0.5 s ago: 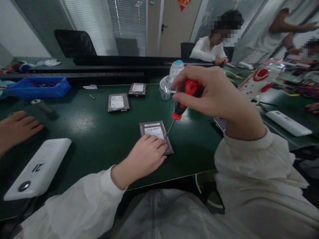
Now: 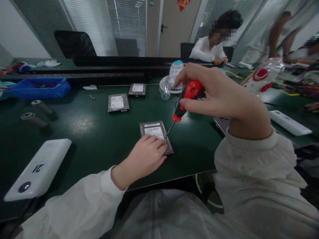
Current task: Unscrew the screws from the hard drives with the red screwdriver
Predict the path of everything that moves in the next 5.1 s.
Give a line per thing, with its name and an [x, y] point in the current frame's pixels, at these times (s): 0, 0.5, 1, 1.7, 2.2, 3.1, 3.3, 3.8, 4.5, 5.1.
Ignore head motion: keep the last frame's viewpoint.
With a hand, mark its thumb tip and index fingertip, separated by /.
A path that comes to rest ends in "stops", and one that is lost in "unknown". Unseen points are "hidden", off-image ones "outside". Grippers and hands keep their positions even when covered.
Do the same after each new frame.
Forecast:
right hand: [180, 103]/[176, 92] [179, 101]/[178, 88] [179, 96]/[183, 84] [175, 96]/[171, 90] [174, 96]/[169, 90] [167, 98]/[173, 96] [173, 99]/[171, 80] [179, 95]/[181, 98] [178, 103]/[174, 84] [179, 104]/[175, 87]

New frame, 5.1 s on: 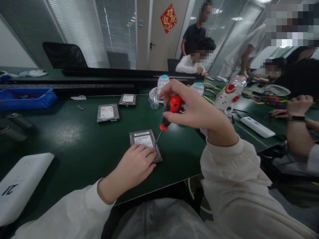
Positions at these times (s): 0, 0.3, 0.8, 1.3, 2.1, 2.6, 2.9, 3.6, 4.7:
right hand: [164, 114]/[159, 100] [168, 116]/[156, 106] [164, 110]/[146, 96] [160, 106]/[150, 84] [164, 110]/[155, 96] [159, 112]/[163, 104] [168, 111]/[162, 105] [169, 114]/[159, 108] [170, 108]/[160, 103]

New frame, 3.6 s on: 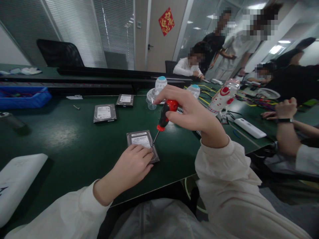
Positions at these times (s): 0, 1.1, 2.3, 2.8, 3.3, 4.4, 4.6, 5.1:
right hand: [166, 114]/[155, 108] [166, 109]/[157, 104] [152, 108]/[162, 105] [158, 108]/[160, 110] [153, 109]/[155, 102] [166, 114]/[160, 105] [159, 110]/[161, 109] [155, 110]/[158, 104]

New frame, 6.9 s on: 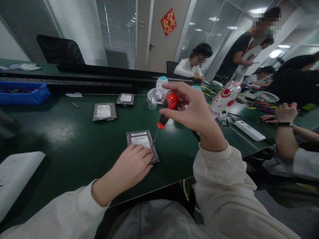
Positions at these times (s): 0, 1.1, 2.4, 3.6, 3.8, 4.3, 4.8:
red and black screwdriver: [164, 118] [179, 114] [174, 153] stops
small screw: hidden [152, 146] [152, 146] [152, 144] [152, 144] [152, 144] [157, 138]
right hand: [161, 111]/[159, 88] [185, 110]/[187, 106] [162, 138]/[161, 138] [151, 145]/[154, 145] [152, 145]/[154, 145] [151, 145]/[155, 146] [151, 145]/[152, 146]

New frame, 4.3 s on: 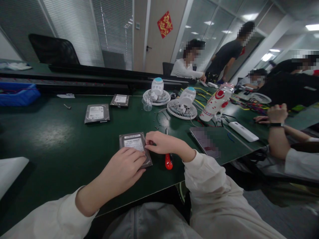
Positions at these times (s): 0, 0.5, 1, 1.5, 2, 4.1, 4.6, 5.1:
red and black screwdriver: [168, 157] [168, 157] [168, 157] [168, 157] [168, 157] [173, 117] [166, 120] [162, 122]
hard drive with white label: [135, 149] [135, 149] [135, 149] [135, 149] [135, 149] [135, 140] stops
small screw: [146, 147] [150, 140] [154, 134] [158, 129] hidden hidden hidden hidden
left hand: [143, 166]/[146, 161] [142, 165]/[146, 161] [143, 165]/[146, 161] [143, 166]/[146, 160] [144, 165]/[146, 159] [148, 159]/[150, 156] [145, 163]/[149, 153] [145, 164]/[150, 151]
right hand: [145, 147]/[149, 148] [144, 147]/[145, 149] [144, 147]/[144, 149] [160, 129]/[160, 131] [169, 125]/[171, 130] [182, 107]/[191, 85] [178, 110]/[183, 89] [175, 111]/[180, 87]

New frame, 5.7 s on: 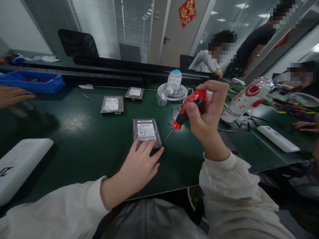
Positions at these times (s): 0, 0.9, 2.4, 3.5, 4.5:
left hand: [157, 160]/[163, 148] [154, 158]/[159, 150] [148, 151]/[154, 146] stops

